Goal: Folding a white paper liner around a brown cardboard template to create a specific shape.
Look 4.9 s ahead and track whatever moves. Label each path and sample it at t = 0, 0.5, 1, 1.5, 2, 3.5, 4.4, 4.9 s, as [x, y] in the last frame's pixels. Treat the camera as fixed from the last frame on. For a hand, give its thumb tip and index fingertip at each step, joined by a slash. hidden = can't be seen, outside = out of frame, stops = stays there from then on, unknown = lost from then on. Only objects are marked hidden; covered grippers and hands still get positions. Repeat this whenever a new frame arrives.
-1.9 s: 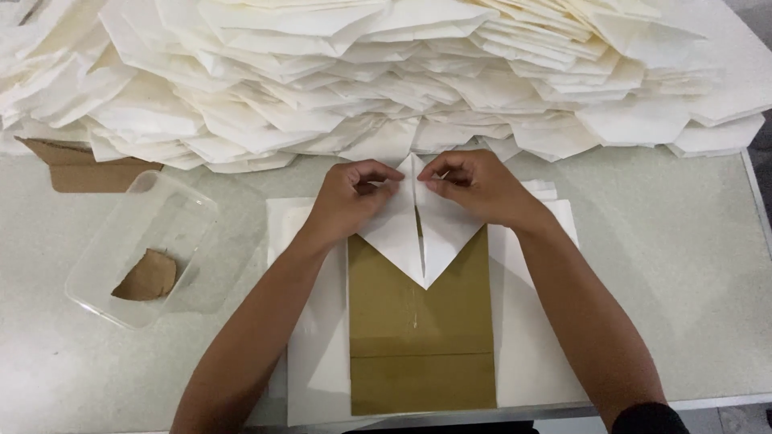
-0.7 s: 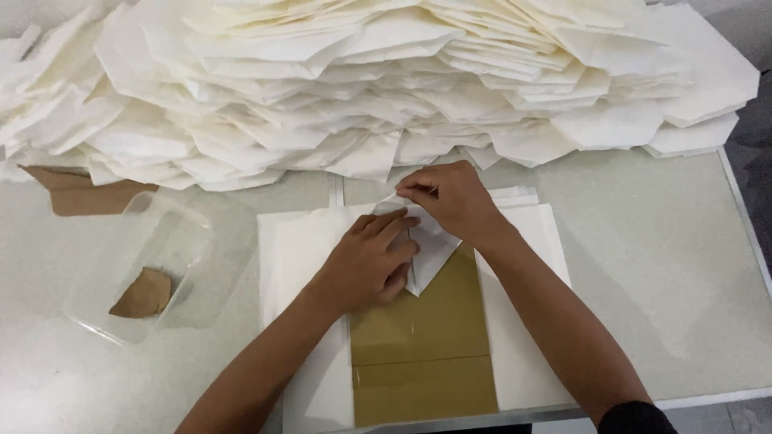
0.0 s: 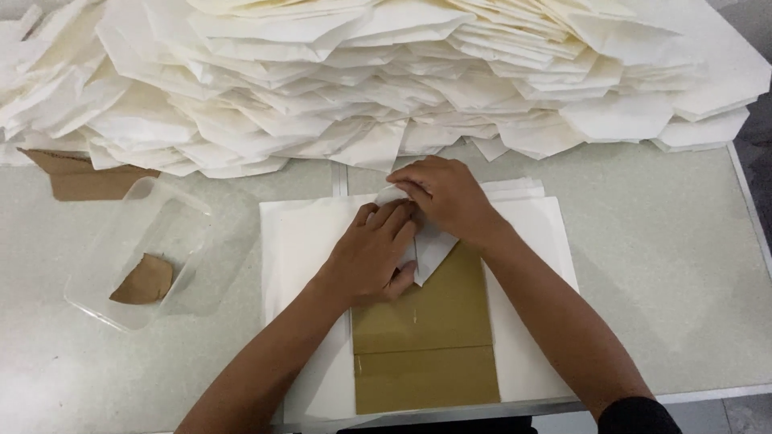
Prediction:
left hand: [414, 266]/[412, 233] [412, 268]/[411, 234] [402, 244]/[395, 224] [404, 238]/[400, 214] [403, 239]/[397, 221] [406, 236]/[402, 221] [409, 237]/[400, 215] [404, 237]/[404, 208]
right hand: [397, 179]/[389, 180] [408, 207]/[402, 205] [414, 222]/[409, 207] [422, 213]/[419, 202] [423, 194]/[426, 181] [421, 224]/[418, 226] [423, 223]/[423, 226] [445, 211]/[435, 201]

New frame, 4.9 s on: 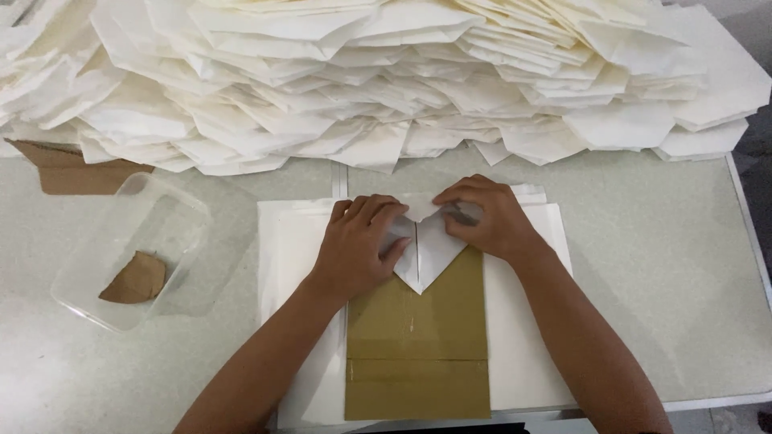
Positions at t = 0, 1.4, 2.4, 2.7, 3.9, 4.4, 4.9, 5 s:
white paper liner: [417, 240] [416, 242] [419, 245] [416, 241] [416, 232] [416, 233] [415, 225] [417, 217]
left hand: [404, 241]/[404, 211] [400, 233]/[398, 229] [403, 284]/[400, 250] [400, 263]/[388, 257] [414, 245]/[405, 237] [406, 238]/[408, 235] [412, 243]/[407, 235] [399, 228]/[407, 222]
right hand: [445, 216]/[436, 205] [419, 237]/[423, 231] [426, 300]/[422, 240] [430, 304]/[426, 241] [427, 237]/[431, 228] [427, 237]/[426, 234] [427, 243]/[421, 229] [438, 230]/[429, 220]

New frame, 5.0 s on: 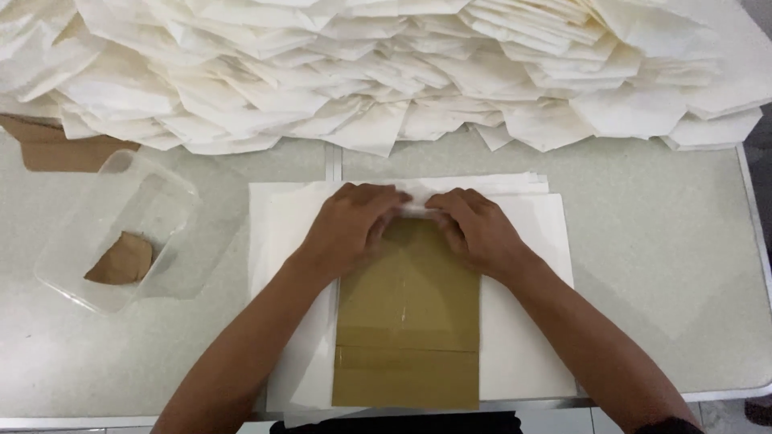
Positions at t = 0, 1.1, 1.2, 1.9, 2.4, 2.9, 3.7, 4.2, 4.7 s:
white paper liner: [414, 204] [417, 206] [416, 205] [420, 193] [371, 153] [355, 142] [231, 85] [341, 138] [422, 145]
brown cardboard template: [408, 305] [408, 305] [408, 305] [428, 289] [451, 219] [446, 185] [483, 190] [409, 278] [400, 315]
left hand: [395, 214]/[403, 208] [394, 209]/[388, 208] [396, 206]/[390, 207] [402, 171]/[380, 209] [356, 148]/[297, 178] [329, 143]/[310, 188] [64, 47]/[60, 114] [233, 72]/[224, 117] [318, 103]/[303, 135]
right hand: [435, 218]/[426, 207] [429, 216]/[427, 193] [426, 213]/[424, 192] [437, 158]/[430, 172] [468, 138]/[480, 128] [513, 78]/[522, 150] [534, 84]/[591, 131] [446, 175]/[426, 179] [668, 59]/[526, 54]

